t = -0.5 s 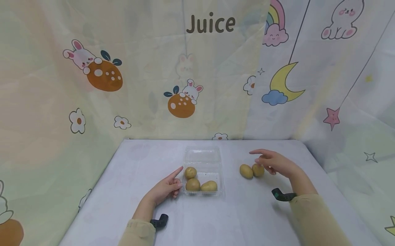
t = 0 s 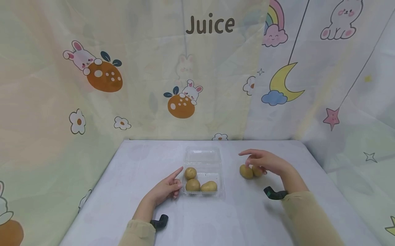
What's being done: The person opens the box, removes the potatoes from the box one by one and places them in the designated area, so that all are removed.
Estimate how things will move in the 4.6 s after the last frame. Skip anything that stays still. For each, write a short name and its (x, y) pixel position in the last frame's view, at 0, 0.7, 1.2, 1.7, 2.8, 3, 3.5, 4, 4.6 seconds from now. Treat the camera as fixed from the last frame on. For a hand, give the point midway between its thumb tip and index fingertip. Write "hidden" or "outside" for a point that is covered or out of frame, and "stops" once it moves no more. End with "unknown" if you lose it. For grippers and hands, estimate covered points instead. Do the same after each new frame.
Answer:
oblong yellow potato: (209, 187) (209, 187) (209, 187) (209, 187) (212, 183) (212, 183) (204, 178) (203, 179) (204, 182)
right hand: (245, 160) (225, 165) (214, 175) (211, 178) (212, 176) (212, 178) (207, 174) (204, 177) (204, 179)

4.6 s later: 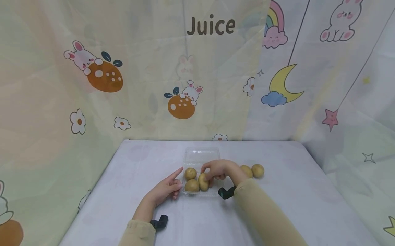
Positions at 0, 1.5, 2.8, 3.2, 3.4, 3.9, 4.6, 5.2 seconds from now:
oblong yellow potato: (204, 182) (207, 174) (256, 169) (264, 173) (267, 175) (273, 177) (269, 179) (267, 178)
right hand: (204, 179) (207, 173) (259, 167) (268, 171) (271, 173) (277, 177) (273, 177) (274, 176)

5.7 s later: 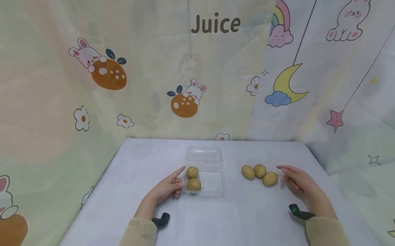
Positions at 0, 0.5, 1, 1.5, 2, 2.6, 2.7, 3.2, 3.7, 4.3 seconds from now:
right hand: (282, 170) (265, 166) (237, 166) (220, 169) (206, 174) (198, 180) (197, 181) (194, 186) stops

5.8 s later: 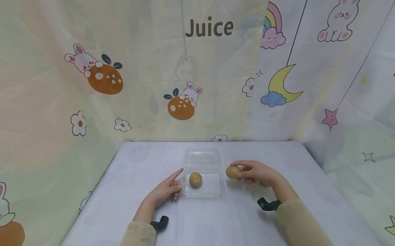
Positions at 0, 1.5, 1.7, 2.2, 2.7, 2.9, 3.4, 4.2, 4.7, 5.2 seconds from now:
brownish oval potato: (233, 172) (240, 184) stops
right hand: (236, 172) (242, 183) (242, 183) (244, 180) (236, 171) (227, 169) (210, 169) (201, 172) (197, 175) (194, 178)

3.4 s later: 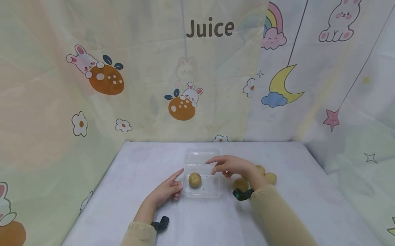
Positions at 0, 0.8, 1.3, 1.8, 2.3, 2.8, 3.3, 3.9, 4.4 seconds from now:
round yellow potato: (195, 180) (195, 180) (195, 180) (194, 180) (194, 180) (194, 180) (194, 180) (206, 169) (234, 170)
right hand: (211, 169) (202, 173) (198, 176) (195, 179) (193, 180) (192, 181) (193, 180) (206, 170) (235, 170)

